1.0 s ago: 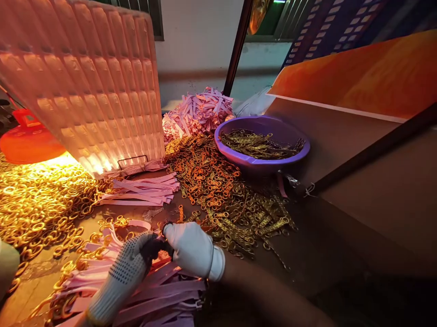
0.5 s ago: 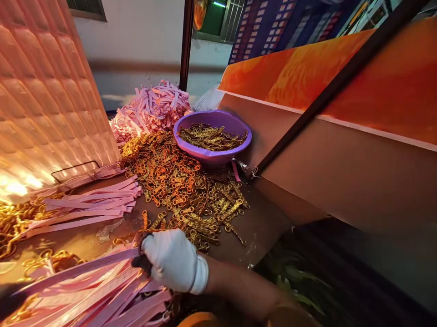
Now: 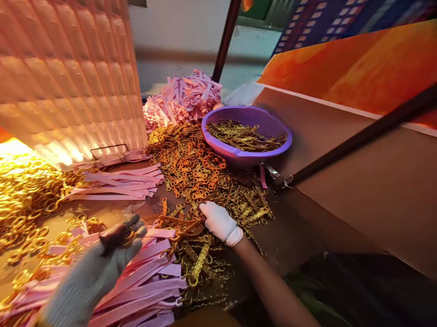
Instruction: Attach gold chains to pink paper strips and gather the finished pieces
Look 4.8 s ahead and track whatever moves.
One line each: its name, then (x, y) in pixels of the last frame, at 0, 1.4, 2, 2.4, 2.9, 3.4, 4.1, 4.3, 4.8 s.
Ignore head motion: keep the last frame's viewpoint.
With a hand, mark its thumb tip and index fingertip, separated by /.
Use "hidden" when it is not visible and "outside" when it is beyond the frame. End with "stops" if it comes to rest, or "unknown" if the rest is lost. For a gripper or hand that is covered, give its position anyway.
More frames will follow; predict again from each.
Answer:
pink paper strip: hidden hidden hidden hidden hidden hidden (101, 225) (100, 228) (108, 251)
gold chain clasp: (195, 218) (197, 221) (179, 257) (174, 233) (179, 207) (177, 198) (147, 222) (142, 230) (168, 243)
left hand: (127, 239)/(131, 226) (146, 254)/(154, 255) (178, 249)/(180, 267) (171, 246)/(169, 254) (148, 200)/(147, 202) (139, 190)/(136, 200) (138, 238)/(146, 242) (134, 241)/(140, 251) (63, 264)/(65, 247)
right hand: (203, 214)/(200, 214) (208, 217)/(212, 222) (177, 264)/(166, 252) (182, 246)/(180, 249) (189, 216)/(178, 211) (187, 214)/(167, 201) (164, 235)/(154, 233) (154, 241)/(151, 240) (169, 240)/(172, 246)

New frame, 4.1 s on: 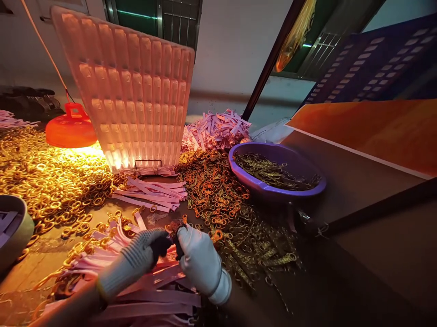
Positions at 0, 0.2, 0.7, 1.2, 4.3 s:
pink paper strip: (140, 222) (139, 224) (143, 245) hidden hidden
gold chain clasp: (174, 231) (169, 236) (192, 254) hidden hidden
gold chain clasp: hidden hidden hidden (215, 247) (163, 229)
left hand: (165, 243)/(171, 249) (163, 243)/(165, 256) (110, 244)/(113, 231) (150, 261)/(153, 237) (159, 227)/(148, 245)
right hand: (187, 247)/(179, 243) (177, 251)/(175, 248) (194, 252)/(195, 259) (242, 256)/(236, 259) (171, 239)/(167, 241)

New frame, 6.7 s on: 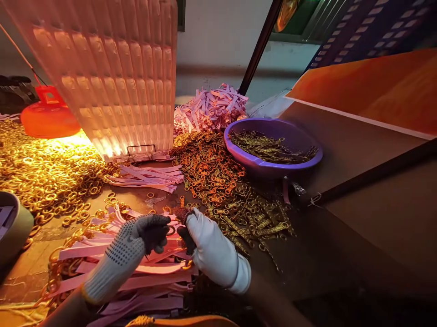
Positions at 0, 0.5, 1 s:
gold chain clasp: (188, 216) (178, 224) (193, 209)
left hand: (168, 226)/(168, 218) (171, 223)/(173, 214) (172, 193)/(175, 188)
right hand: (196, 241)/(180, 225) (179, 241)/(178, 236) (200, 224)/(193, 220)

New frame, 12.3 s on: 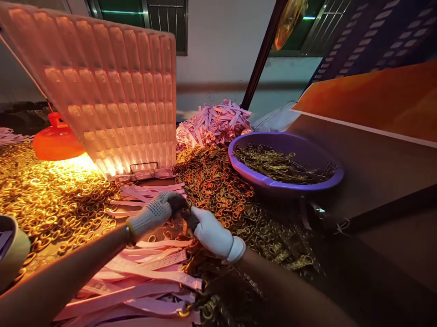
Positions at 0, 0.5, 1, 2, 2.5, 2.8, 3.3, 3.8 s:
pink paper strip: hidden hidden (157, 231) (138, 267) (145, 241) hidden hidden hidden
handful of gold rings: hidden hidden hidden hidden hidden (131, 245) (153, 238) (149, 245)
left hand: (181, 202)/(182, 208) (166, 214)/(172, 210) (164, 217)/(158, 233) (158, 238)/(159, 238) unknown
right hand: (188, 218)/(186, 220) (196, 216)/(186, 210) (174, 229)/(171, 224) (166, 237)/(164, 232) (181, 251)/(184, 247) (238, 247)/(237, 248) (180, 229)/(173, 221) (175, 227)/(165, 227)

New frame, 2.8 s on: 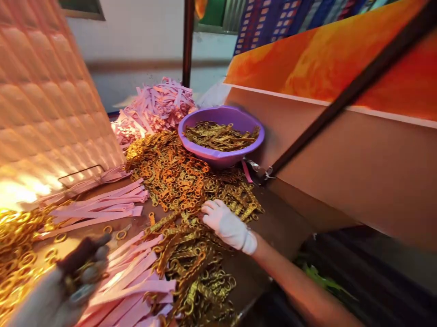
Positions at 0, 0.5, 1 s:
handful of gold rings: (81, 277) (109, 256) (102, 268)
left hand: (83, 260)/(95, 250) (114, 253)/(119, 234) (111, 237)/(119, 245)
right hand: (204, 219)/(203, 220) (138, 233)/(128, 227) (134, 232)/(122, 236)

